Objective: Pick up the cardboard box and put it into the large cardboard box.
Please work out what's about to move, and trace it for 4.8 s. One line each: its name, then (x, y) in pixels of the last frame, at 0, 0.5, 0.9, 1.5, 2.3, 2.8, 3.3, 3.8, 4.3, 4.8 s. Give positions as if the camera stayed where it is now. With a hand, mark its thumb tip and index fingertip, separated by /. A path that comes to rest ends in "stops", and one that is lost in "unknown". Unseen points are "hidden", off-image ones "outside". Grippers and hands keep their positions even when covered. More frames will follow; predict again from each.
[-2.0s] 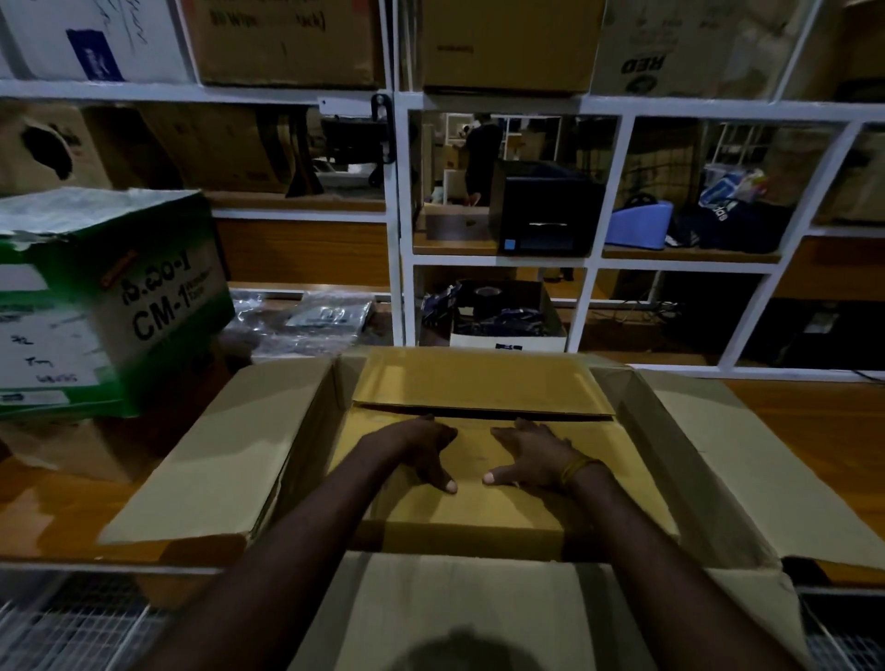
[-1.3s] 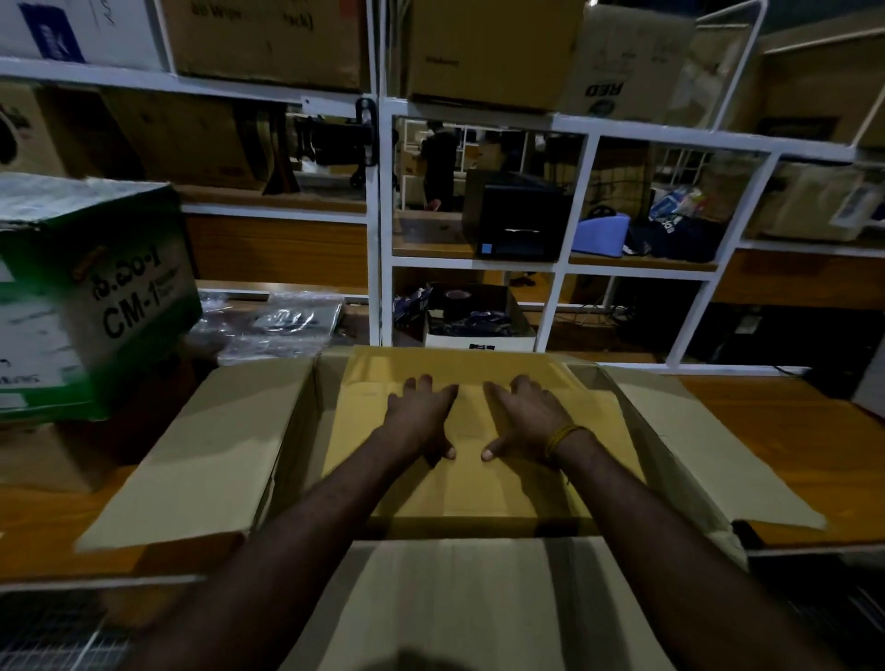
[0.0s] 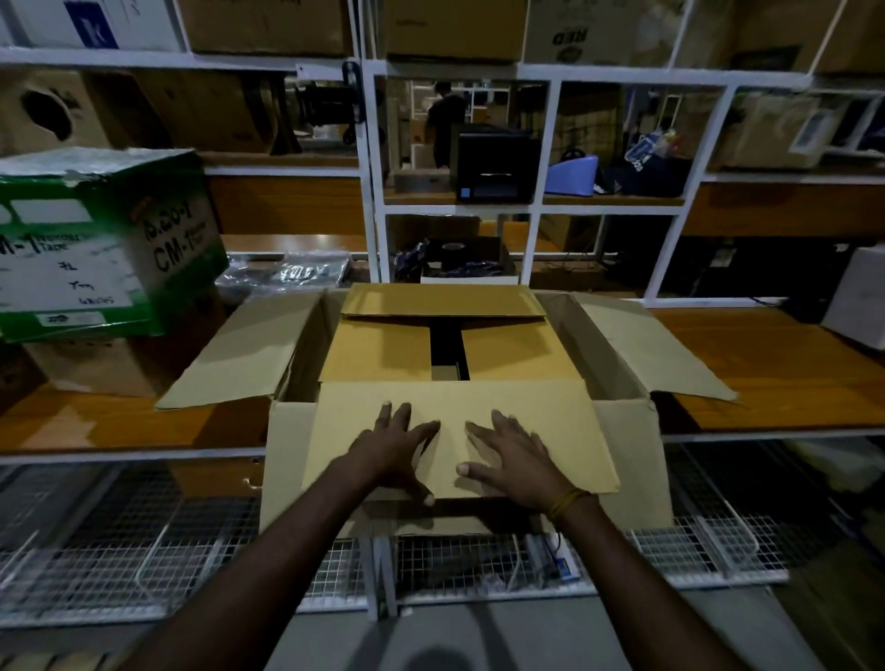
plain yellow-brown cardboard box: (449, 362) (447, 356) (444, 352) (443, 354) (439, 337) (442, 340) (443, 348) stops
left hand: (426, 497)/(434, 412) (419, 424)/(416, 378) (419, 413)/(420, 384) (423, 376)/(423, 329) (424, 293)/(417, 247) (408, 294)/(405, 254) (406, 298)/(407, 277) (406, 302)/(407, 280) (406, 304)/(407, 279) (436, 320)/(442, 293)
right hand: (461, 467)/(471, 418) (472, 427)/(471, 381) (471, 404)/(471, 382) (441, 360)/(449, 326) (449, 293)/(454, 250) (450, 290)/(449, 254) (447, 303)/(448, 278) (452, 305)/(448, 280) (446, 317)/(447, 282) (456, 328)/(461, 301)

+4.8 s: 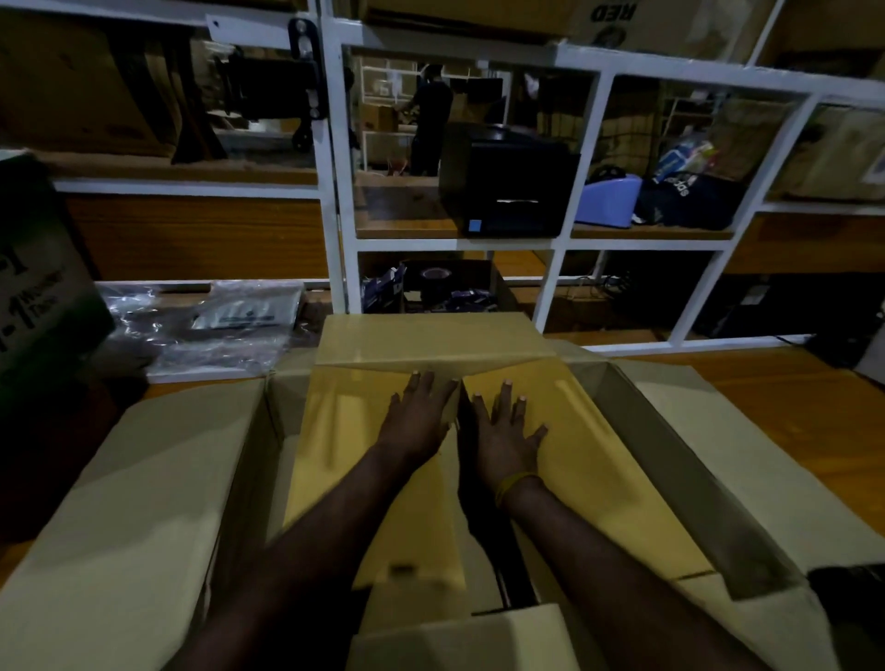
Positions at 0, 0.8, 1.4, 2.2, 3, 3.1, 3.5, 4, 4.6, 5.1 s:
plain yellow-brown cardboard box: (470, 477) (441, 468) (434, 457) (440, 461) (449, 450) (451, 446) (475, 444) (473, 451) (484, 456) (469, 451)
left hand: (447, 424)/(453, 381) (593, 403)/(593, 340) (659, 465)/(694, 446) (642, 519)/(662, 480) (444, 627)/(441, 584) (424, 646)/(426, 598) (359, 641)/(352, 571) (269, 636)/(203, 571) (257, 638)/(239, 605) (323, 593)/(301, 546)
right hand: (478, 437)/(483, 393) (634, 399)/(619, 358) (717, 516)/(761, 458) (692, 544)/(690, 515) (493, 590)/(478, 590) (487, 582)/(474, 592) (411, 569)/(400, 497) (331, 592)/(246, 547) (303, 598)/(244, 560) (382, 586)/(353, 522)

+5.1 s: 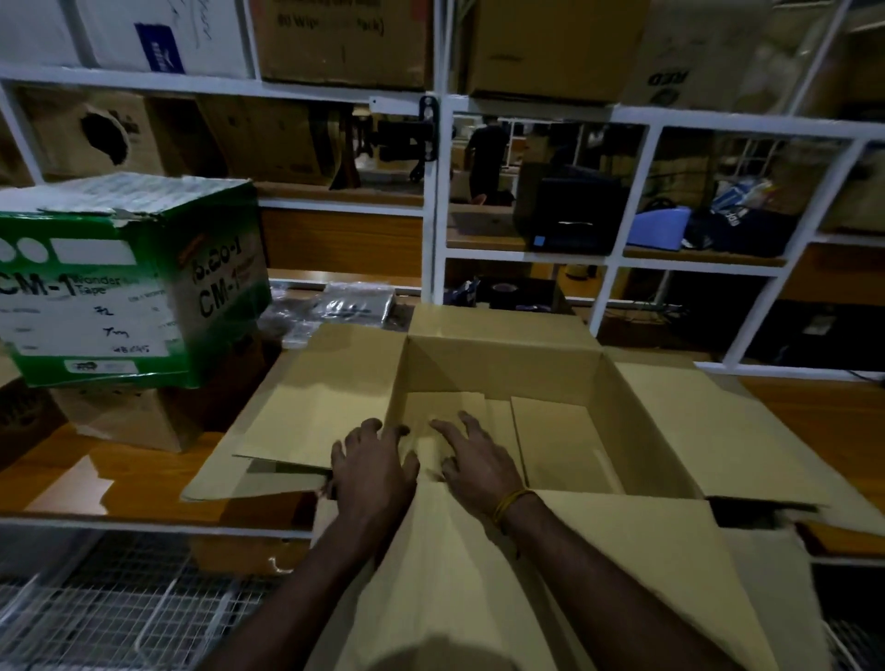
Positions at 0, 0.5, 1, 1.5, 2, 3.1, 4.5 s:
plain yellow-brown cardboard box: (519, 429) (485, 412) stops
left hand: (413, 452)/(399, 426) (680, 511)/(671, 462) outside outside outside outside outside
right hand: (449, 459)/(434, 416) (728, 524)/(722, 467) outside outside outside outside outside

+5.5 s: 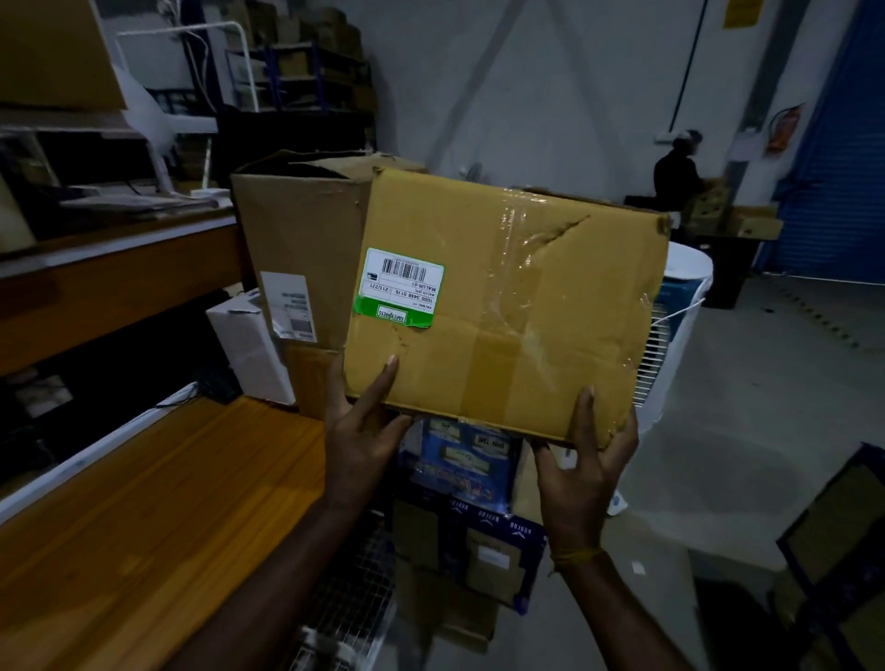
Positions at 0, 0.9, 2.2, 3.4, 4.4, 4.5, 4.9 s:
taped cardboard box with green barcode label: (505, 304) (498, 378) (90, 543) (89, 467) (155, 516) (142, 524) (136, 514)
left hand: (407, 419)/(387, 361) (411, 657)/(337, 583) outside (39, 526)/outside (42, 543)/(6, 540) (106, 530)/(67, 524) (201, 557)/(127, 519)
right hand: (542, 442)/(593, 392) (588, 568)/(668, 488) (187, 474)/(229, 372) (177, 445)/(218, 390) (222, 463)/(239, 436) (240, 467)/(238, 447) (213, 530)/(193, 497)

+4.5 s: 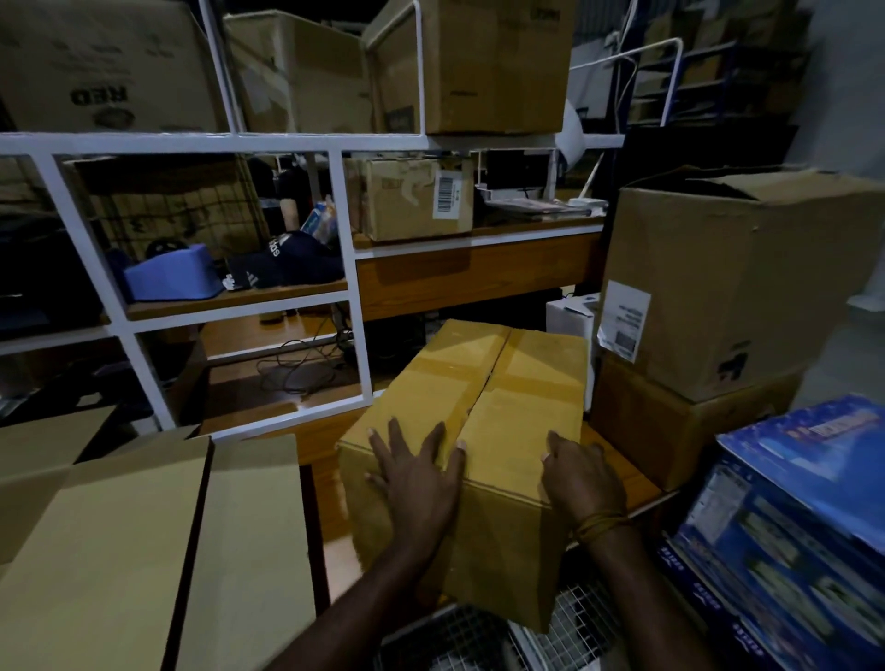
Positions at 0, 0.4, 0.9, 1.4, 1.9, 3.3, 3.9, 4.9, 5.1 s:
taped cardboard box with green barcode label: (473, 450) (474, 441) (478, 434) (483, 428) (485, 417) outside hidden outside outside
left hand: (460, 442)/(440, 423) (507, 503)/(471, 442) (389, 480)/(404, 438) (415, 467)/(393, 425) (416, 454)/(391, 417) outside unknown
right hand: (550, 448)/(551, 430) (517, 487)/(510, 452) (502, 460)/(506, 429) (550, 435)/(569, 397) (559, 418)/(581, 382) (257, 589)/(382, 478) unknown

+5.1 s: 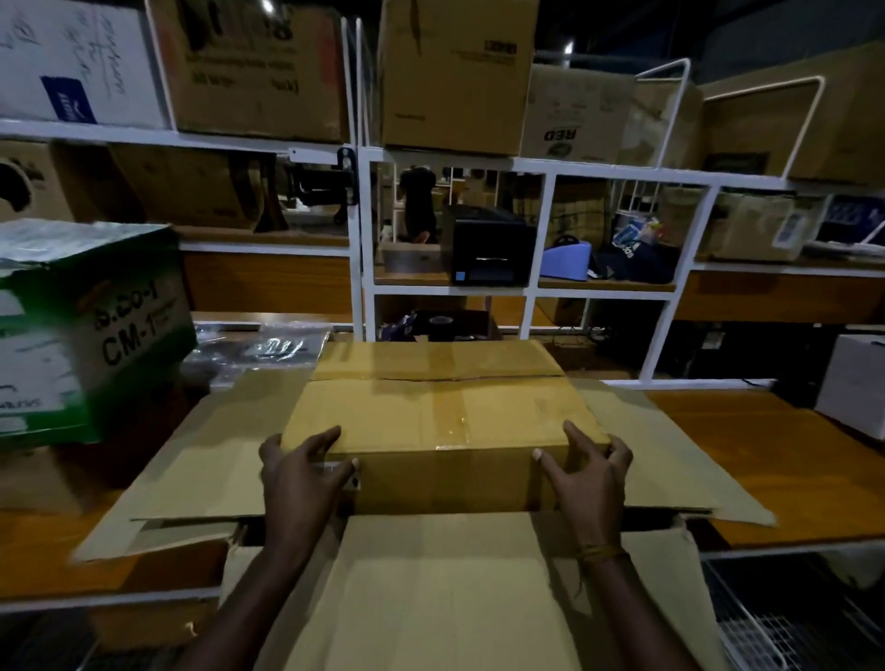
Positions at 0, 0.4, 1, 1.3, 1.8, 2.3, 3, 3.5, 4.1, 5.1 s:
taped cardboard box with green barcode label: (442, 429) (449, 424) (454, 427) (448, 426) (448, 422) (445, 417) (441, 437) (438, 433) (448, 417) (466, 462)
left hand: (354, 463)/(335, 431) (382, 430)/(359, 413) (426, 390)/(427, 377) (429, 384)/(431, 362) (427, 366)/(428, 348) (426, 348)/(436, 300) (418, 376)/(425, 341) (417, 373)/(425, 342) (428, 358)/(423, 348) (459, 558)/(456, 471)
right hand: (537, 453)/(568, 424) (511, 429)/(532, 404) (486, 390)/(483, 374) (480, 378)/(476, 361) (474, 366)/(467, 350) (463, 341)/(462, 294) (464, 369)/(460, 339) (458, 365)/(461, 341) (455, 383)/(460, 347) (498, 551)/(487, 501)

